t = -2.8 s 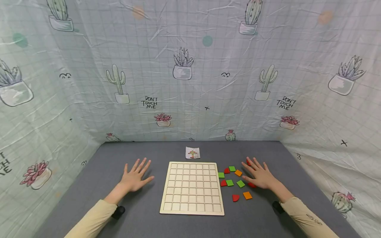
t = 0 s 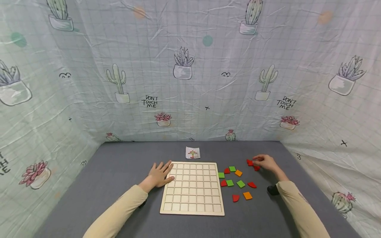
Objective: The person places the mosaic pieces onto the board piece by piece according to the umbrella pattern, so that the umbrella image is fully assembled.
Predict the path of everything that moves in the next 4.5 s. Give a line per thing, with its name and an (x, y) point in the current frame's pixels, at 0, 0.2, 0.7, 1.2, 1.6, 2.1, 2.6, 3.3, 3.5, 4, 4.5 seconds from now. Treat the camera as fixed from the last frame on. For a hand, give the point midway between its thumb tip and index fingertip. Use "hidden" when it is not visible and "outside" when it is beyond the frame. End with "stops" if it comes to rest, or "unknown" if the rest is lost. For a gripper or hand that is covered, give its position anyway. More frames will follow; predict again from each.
small red triangle tile: (248, 161) (248, 161) (248, 162) (247, 162) (246, 162) (244, 161) (244, 161) (244, 157) (240, 159) (227, 163) (214, 168)
right hand: (252, 162) (250, 160) (247, 161) (245, 161) (246, 162) (244, 161) (244, 162) (243, 158) (239, 159) (227, 165) (214, 170)

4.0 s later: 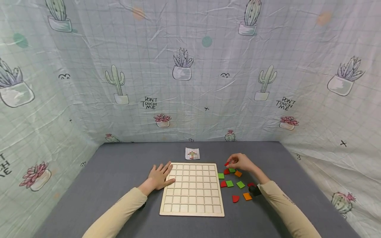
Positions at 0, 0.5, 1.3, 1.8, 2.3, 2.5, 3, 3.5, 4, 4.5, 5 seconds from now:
small red triangle tile: (227, 164) (214, 169) (201, 170) (195, 171) (193, 172) stops
right hand: (227, 166) (214, 171) (201, 172) (194, 172) (192, 174) (192, 174) (192, 173) (193, 173) (193, 172) (200, 171) (211, 168)

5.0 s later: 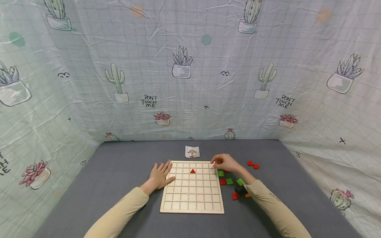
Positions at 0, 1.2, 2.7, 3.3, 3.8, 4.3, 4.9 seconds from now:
green square tile: (232, 167) (232, 167) (231, 165) (231, 164) (231, 163) (229, 164) (222, 168)
right hand: (211, 166) (233, 166) (232, 166) (232, 166) (232, 165) (230, 166) (223, 171)

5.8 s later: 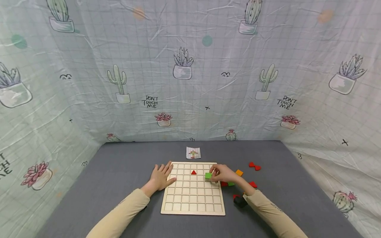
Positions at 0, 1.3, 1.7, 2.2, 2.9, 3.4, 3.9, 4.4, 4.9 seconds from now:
green square tile: (208, 175) (194, 177) stops
right hand: (209, 178) (194, 179) (194, 179) (195, 179) (195, 179) (196, 178) (201, 178) (212, 175) (227, 173)

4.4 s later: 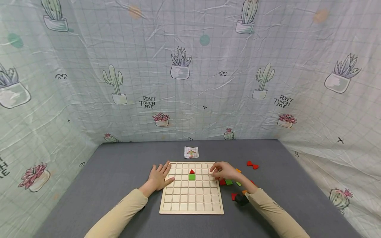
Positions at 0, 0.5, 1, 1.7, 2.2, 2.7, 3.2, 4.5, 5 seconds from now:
red quarter-circle tile: (249, 163) (249, 163) (249, 163) (249, 163) (249, 163) (240, 165) stops
right hand: (210, 175) (225, 172) (240, 167) (249, 163) (249, 164) (240, 164) stops

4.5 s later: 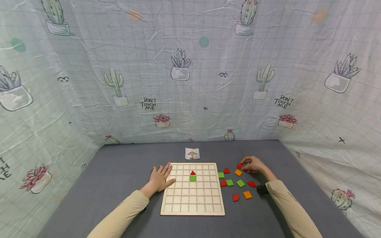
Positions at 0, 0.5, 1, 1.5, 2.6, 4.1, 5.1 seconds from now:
red quarter-circle tile: (240, 166) (238, 165) (235, 165) (227, 165) (204, 175) (186, 178) (186, 178)
right hand: (240, 167) (240, 167) (236, 166) (228, 167) (205, 177) (186, 179) (186, 178)

